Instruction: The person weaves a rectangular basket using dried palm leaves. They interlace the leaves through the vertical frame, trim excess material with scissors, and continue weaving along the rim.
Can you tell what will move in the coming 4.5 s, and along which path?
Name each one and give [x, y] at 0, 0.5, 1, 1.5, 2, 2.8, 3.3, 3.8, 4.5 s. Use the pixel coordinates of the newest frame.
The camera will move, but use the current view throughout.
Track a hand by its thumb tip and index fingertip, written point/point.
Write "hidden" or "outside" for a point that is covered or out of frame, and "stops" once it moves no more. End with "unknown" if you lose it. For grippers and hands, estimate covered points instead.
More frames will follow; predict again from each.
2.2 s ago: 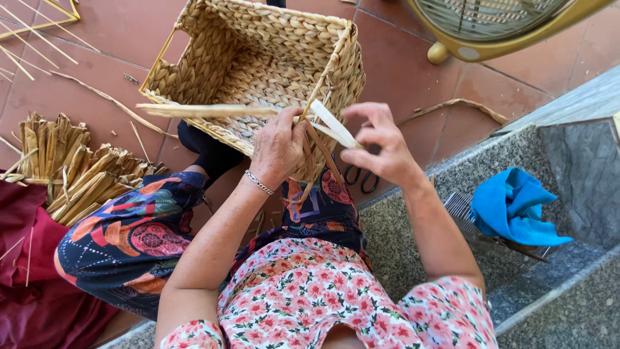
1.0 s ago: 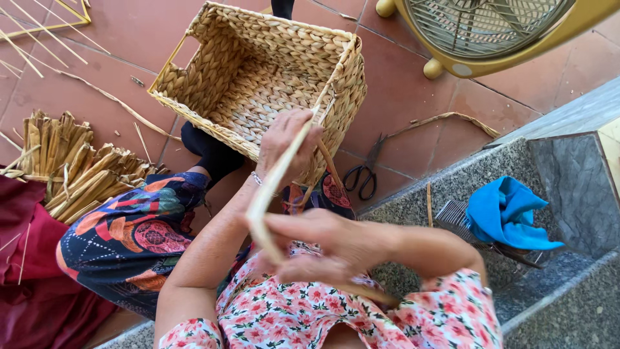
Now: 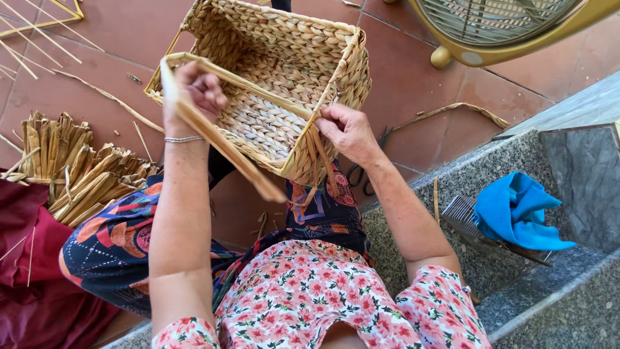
long pale dried leaf strip: [174, 87] [230, 61] [246, 74] [330, 131] [391, 131] [212, 107] [215, 120] [249, 103] [403, 173]
left hand: [193, 56]/[204, 64] [295, 131]/[284, 110] [307, 126]/[304, 121] [305, 121]/[302, 113] [312, 130]/[302, 106] [308, 114]/[305, 122] [305, 136]/[302, 122] [307, 131]/[305, 122] [312, 139]/[303, 113]
right hand: [318, 122]/[315, 119] [319, 125]/[324, 118] [321, 153]/[338, 150] [365, 208]/[379, 204] [365, 172]/[371, 170] [319, 124]/[306, 108] [322, 129]/[330, 127] [321, 146]/[337, 153] [420, 192]/[442, 182]

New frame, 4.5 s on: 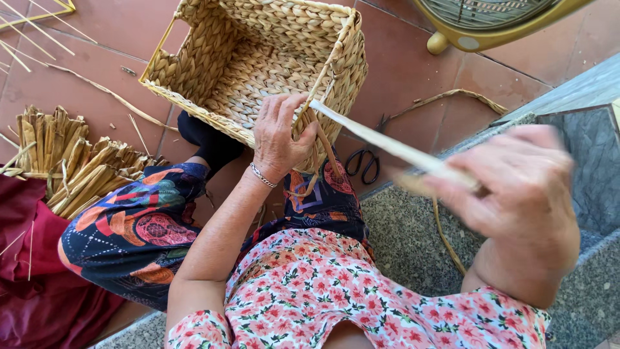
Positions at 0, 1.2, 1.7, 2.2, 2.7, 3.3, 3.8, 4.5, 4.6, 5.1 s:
long pale dried leaf strip: [407, 153] [129, 72] [124, 91] [121, 92] [156, 59] [226, 47] [203, 49] [254, 58] [250, 81] [346, 186]
left hand: [312, 123]/[303, 96] [100, 66]/[102, 57] [84, 71]/[56, 64] [45, 90]/[30, 89] [269, 105]/[270, 102] [294, 116]/[294, 109] [294, 115]/[295, 110] [300, 136]/[292, 120] [302, 134]/[297, 129] [293, 126]/[286, 114]
right hand: [424, 173]/[447, 163] [317, 112]/[321, 99] [318, 121]/[324, 108] [315, 125]/[321, 112] [306, 126]/[318, 115] [305, 128]/[315, 122] [305, 128]/[309, 119] [333, 141]/[339, 139] [344, 149]/[350, 147] [412, 257]/[400, 251]

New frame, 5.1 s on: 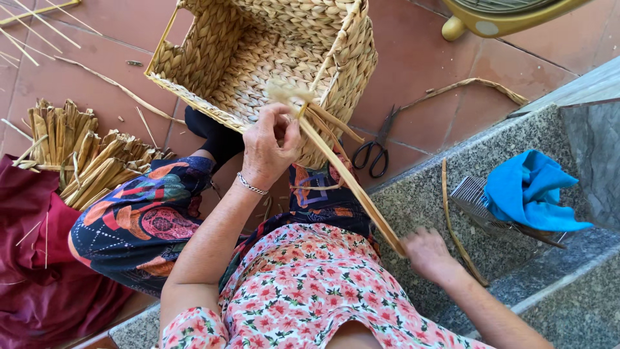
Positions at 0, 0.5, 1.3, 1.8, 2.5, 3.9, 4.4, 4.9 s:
rectangular woven basket: [267, 60] [267, 63] [262, 67] [274, 66] [262, 75] stops
black scissors: [376, 143] [376, 143] [376, 143] [376, 143] [376, 143] [397, 149] [371, 177] [367, 182]
long pale dried leaf strip: [351, 182] [371, 200] [325, 174] [460, 226] [439, 259] [413, 195] [408, 231] [414, 240]
left hand: [294, 124]/[286, 111] [294, 115]/[295, 108] [291, 114]/[292, 99] [347, 140]/[343, 122] [367, 138]/[375, 137] [337, 125]/[340, 128] [341, 135]/[345, 138] [338, 131]/[343, 130]
right hand: [417, 255]/[406, 249] [376, 201]/[375, 192] [314, 171]/[323, 178] [437, 169]/[439, 170] [334, 245]/[333, 244] [385, 161]/[394, 144] [356, 202]/[384, 162] [355, 206]/[380, 170]

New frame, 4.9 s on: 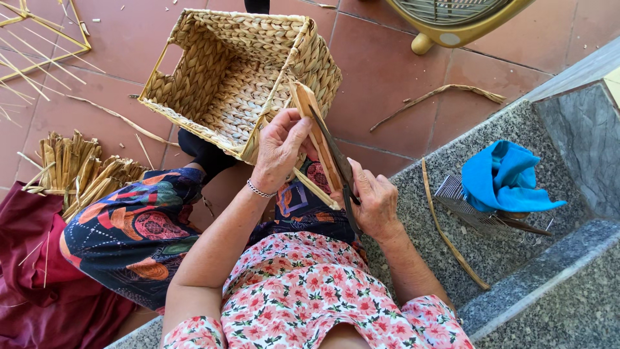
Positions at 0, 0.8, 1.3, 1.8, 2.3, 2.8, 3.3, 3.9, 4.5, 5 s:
rectangular woven basket: [240, 83] [240, 83] [240, 83] [256, 95] [258, 93] [258, 91] [252, 90] [249, 79] stops
black scissors: [341, 171] [348, 180] [408, 158] [426, 163] [363, 182] [319, 142] [304, 137] [373, 125] [390, 112] [390, 112]
long pale dried leaf strip: [329, 165] [338, 193] [333, 202] [315, 155] stops
short tan dried leaf strip: hidden hidden hidden [317, 144] [313, 76] [347, 93] [350, 80] [305, 50] [319, 103] [305, 143]
left hand: [306, 121]/[312, 121] [323, 140]/[328, 146] [350, 202]/[355, 178] [292, 128]/[294, 118] [282, 111]/[277, 105] [285, 111]/[283, 109] [294, 109]/[291, 102] [272, 91]/[275, 86] [279, 156]/[284, 140] [314, 131]/[322, 126]
right hand: [330, 193]/[351, 157] [332, 195]/[347, 159] [391, 170]/[409, 149] [402, 181]/[427, 161] [336, 200]/[357, 166] [299, 165]/[314, 129] [290, 160]/[306, 124] [358, 131]/[376, 122] [354, 112]/[339, 112] [323, 110]/[319, 112]

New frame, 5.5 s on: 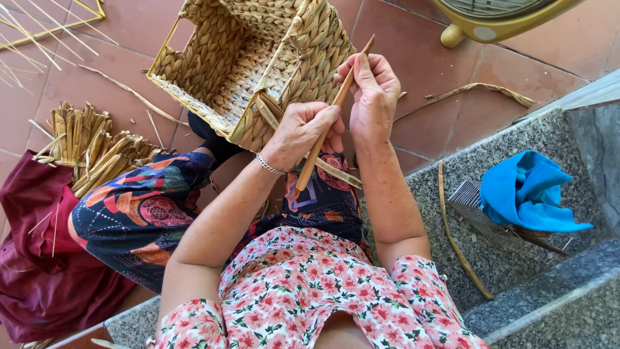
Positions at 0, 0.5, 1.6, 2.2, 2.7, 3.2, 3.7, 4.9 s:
rectangular woven basket: [252, 64] [252, 64] [252, 64] [266, 80] [267, 81] [267, 81] [265, 83] [275, 81]
short tan dried leaf strip: [334, 111] [347, 98] [344, 61] [327, 74] [331, 97] hidden hidden [350, 116]
left hand: [334, 107]/[339, 130] [324, 138]/[332, 156] [255, 61]/[244, 34] [297, 65]/[293, 69] [298, 65]/[297, 68] [278, 49]/[297, 62] [299, 78]/[303, 70] [306, 66]/[306, 67]
right hand: [360, 57]/[354, 63] [379, 45]/[372, 49] [336, 64]/[339, 57] [319, 77]/[324, 69] [308, 86]/[309, 71] [312, 84]/[311, 72] [316, 80]/[320, 78] [326, 76]/[330, 67]

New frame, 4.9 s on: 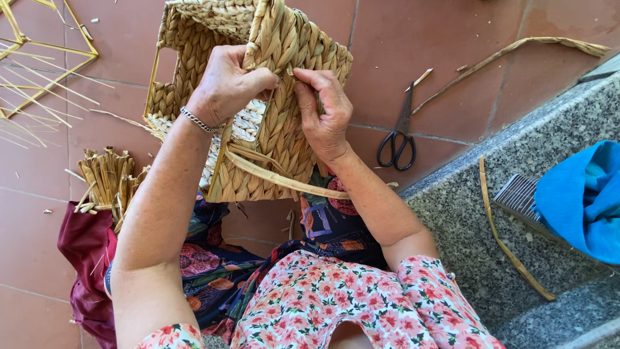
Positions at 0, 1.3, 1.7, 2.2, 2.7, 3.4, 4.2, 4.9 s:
rectangular woven basket: [246, 97] [238, 103] [234, 104] [233, 105] [231, 103] [230, 99] [218, 103] [222, 101]
short tan dried leaf strip: [331, 124] [309, 156] [314, 162] [371, 122] [360, 103] [322, 96] [327, 121] [279, 104]
left hand: [273, 76]/[276, 75] [271, 79]/[279, 72] [274, 78]/[281, 72] [264, 89]/[274, 85] [260, 94]/[273, 87] [266, 103]/[273, 101] [270, 96]/[277, 73] [267, 99]/[263, 75]
right hand: [297, 84]/[297, 73] [292, 82]/[297, 82] [291, 93]/[290, 84] [288, 91]/[292, 79] [281, 87]/[289, 85] [309, 89]/[307, 79] [305, 126]/[304, 104] [288, 111]/[304, 117]

